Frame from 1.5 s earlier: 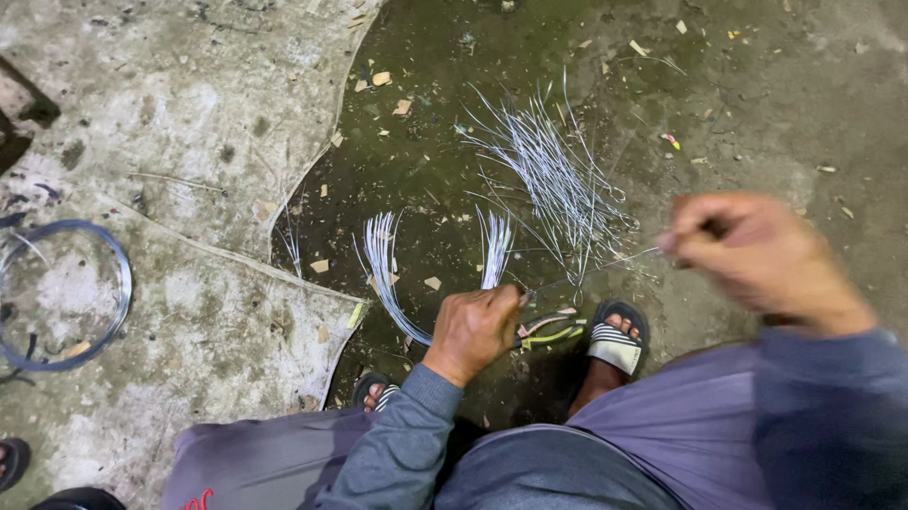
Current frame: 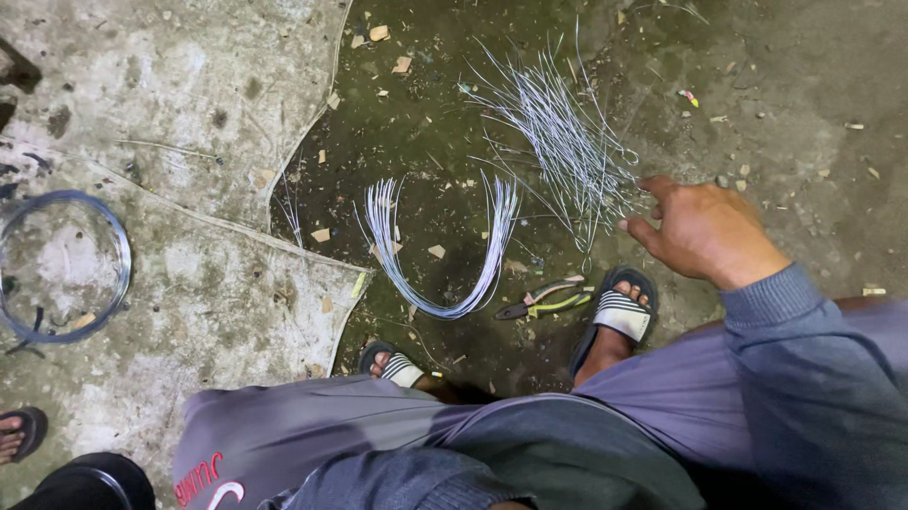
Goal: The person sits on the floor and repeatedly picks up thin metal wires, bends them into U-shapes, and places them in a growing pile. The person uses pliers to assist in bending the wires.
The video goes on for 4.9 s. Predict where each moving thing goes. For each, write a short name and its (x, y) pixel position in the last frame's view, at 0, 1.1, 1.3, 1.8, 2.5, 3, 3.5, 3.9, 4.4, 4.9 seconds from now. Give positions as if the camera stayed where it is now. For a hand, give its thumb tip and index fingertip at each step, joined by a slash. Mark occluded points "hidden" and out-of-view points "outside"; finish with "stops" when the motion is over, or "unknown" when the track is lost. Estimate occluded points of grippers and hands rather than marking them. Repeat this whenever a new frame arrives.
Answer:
thin silver wire: hidden hidden hidden (529, 247) (567, 253) (514, 298) (510, 371) (519, 388) (485, 267) (493, 261)
left hand: outside/(656, 500) (458, 292)/(455, 295) (477, 316)/(475, 309) (521, 258)/(524, 236) (374, 229)/(291, 205) (313, 217)/(321, 190) (351, 212)/(357, 187) (369, 213)/(376, 196) (461, 244)/(460, 225) (481, 247)/(480, 228)
right hand: (629, 227)/(648, 185) (611, 236)/(619, 189) (603, 242)/(609, 195) (588, 240)/(602, 219) (607, 170)/(592, 151) (557, 209)/(549, 182) (507, 291)/(492, 284) (493, 329)/(495, 337) (504, 244)/(498, 201) (497, 242)/(487, 215)

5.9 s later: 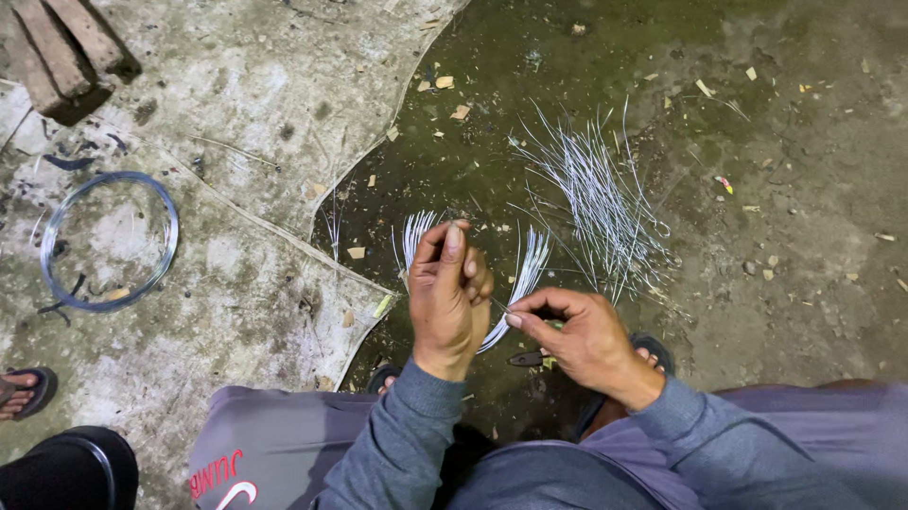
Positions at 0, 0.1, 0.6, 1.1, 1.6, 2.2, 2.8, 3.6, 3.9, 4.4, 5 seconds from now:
thin silver wire: (499, 305) (503, 303) (498, 308) (501, 312) (510, 296) (518, 248) (512, 260) (532, 253) (542, 265) (532, 240) (560, 263)
left hand: (450, 237)/(463, 226) (449, 239)/(461, 229) (316, 259)/(332, 245) (282, 274)/(292, 268) (302, 257)/(319, 252) (585, 302)/(580, 274) (572, 298)/(574, 291) (575, 305)/(570, 303) (570, 306)/(563, 327) (580, 324)/(574, 318) (569, 318)/(567, 337)
right hand: (516, 320)/(513, 313) (519, 317)/(517, 311) (592, 345)/(605, 333) (617, 350)/(631, 335) (628, 336)/(636, 329) (604, 299)/(606, 297) (601, 309)/(584, 307) (582, 310)/(578, 312) (587, 327)/(590, 312) (604, 323)/(593, 327) (595, 344)/(592, 327)

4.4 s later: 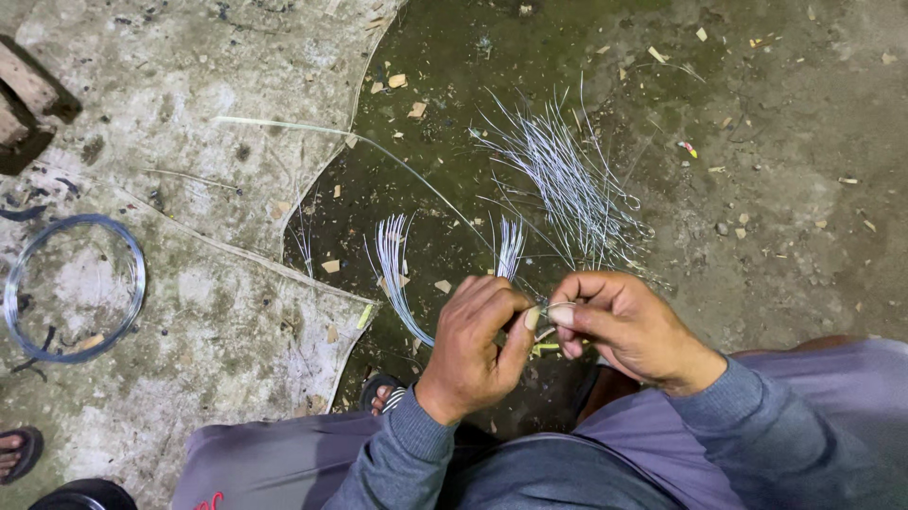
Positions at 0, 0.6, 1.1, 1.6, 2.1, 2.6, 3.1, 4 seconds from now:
thin silver wire: (480, 238) (512, 257) (496, 243) (535, 294) (537, 292) (568, 319) (624, 274) hidden
left hand: (534, 318)/(527, 312) (529, 311)/(529, 330) (536, 323)/(531, 314) (526, 333)/(529, 349) (528, 301)/(533, 277) (554, 329)/(534, 337) (532, 310)/(533, 305) (456, 358)/(458, 340)
right hand: (565, 310)/(554, 315) (554, 334)/(549, 318) (557, 313)/(551, 318) (552, 357)/(551, 340) (559, 293)/(560, 290) (588, 313)/(627, 316) (734, 231)/(754, 249) (659, 239)/(670, 214)

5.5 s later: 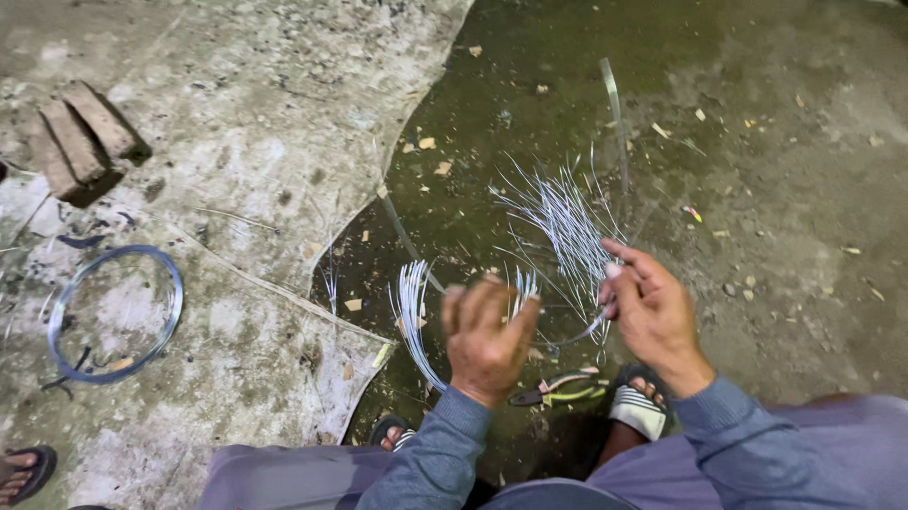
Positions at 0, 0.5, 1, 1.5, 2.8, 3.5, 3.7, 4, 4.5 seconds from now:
thin silver wire: (567, 340) (571, 350) (535, 395) (514, 358) (491, 336) (481, 321) (478, 322) (476, 321) (475, 315)
left hand: (532, 306)/(534, 291) (374, 275)/(373, 252) (405, 269)/(419, 248) (465, 274)/(473, 259) (448, 278)/(465, 265) (358, 273)/(374, 265) (337, 276)/(355, 269) (319, 274)/(332, 265) (337, 277)/(354, 267)
right hand: (612, 274)/(603, 247) (641, 258)/(646, 222) (567, 327)/(552, 294) (532, 368)/(524, 347) (505, 354)/(501, 335) (575, 343)/(579, 330) (585, 343)/(593, 334) (592, 344)/(599, 333) (590, 339)/(591, 337)

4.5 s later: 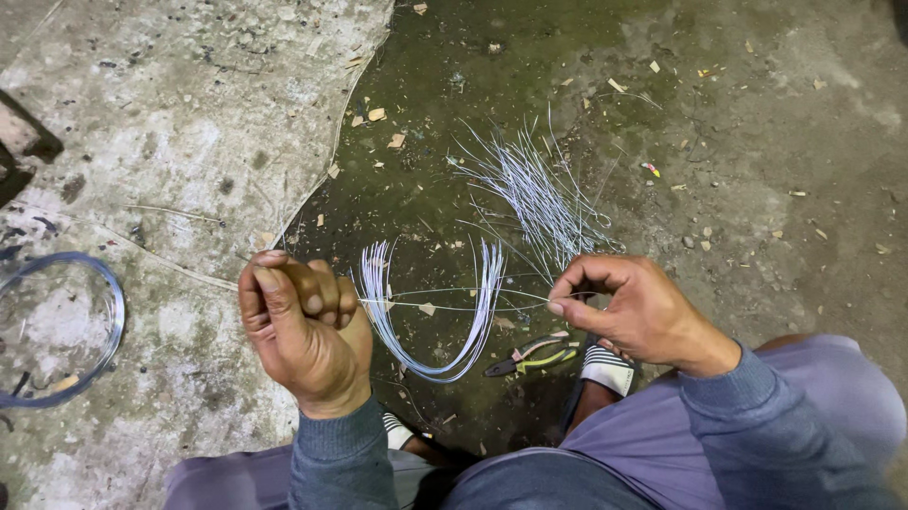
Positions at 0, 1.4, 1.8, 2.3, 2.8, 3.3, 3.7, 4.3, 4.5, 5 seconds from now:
thin silver wire: (433, 299) (470, 268) (489, 279) (496, 256) (491, 267) (501, 266) (472, 265) (512, 276) (521, 290) (529, 297)
left hand: (265, 278)/(284, 264) (517, 295)/(518, 287) (516, 299)/(515, 291) (513, 315)/(514, 332) (523, 313)/(516, 308) (521, 322)/(518, 336) (530, 326)/(524, 323) (525, 326)/(523, 347) (522, 334)/(520, 352) (521, 311)/(522, 283)
right hand: (559, 307)/(560, 305) (537, 294)/(532, 302) (533, 299)/(528, 301) (535, 335)/(531, 318) (545, 310)/(540, 320) (543, 342)/(542, 319) (552, 320)/(548, 330) (541, 339)/(541, 328) (542, 354)/(538, 338) (545, 295)/(554, 299)

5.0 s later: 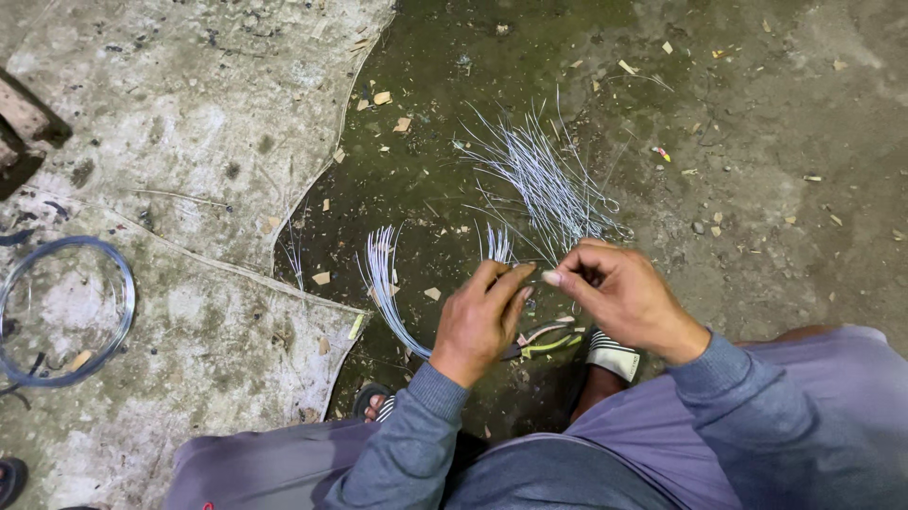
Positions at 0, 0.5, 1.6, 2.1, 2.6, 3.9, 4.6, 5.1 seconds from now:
thin silver wire: (536, 279) (562, 289) (643, 158) hidden hidden hidden hidden hidden
thin silver wire: hidden hidden hidden hidden (462, 287) (516, 336) (494, 318) (508, 280)
left hand: (528, 293)/(530, 265) (531, 308)/(529, 305) (457, 374)/(458, 353) (451, 352)/(451, 354) (470, 295)/(463, 296) (374, 237)/(376, 214) (443, 238)/(447, 219) (501, 266)/(499, 247)
right hand: (553, 278)/(562, 281) (592, 270)/(597, 278) (685, 181)/(685, 178) (636, 241)/(653, 213) (601, 248)/(608, 230) (559, 235)/(545, 203) (504, 321)/(498, 305) (518, 248)/(515, 229)

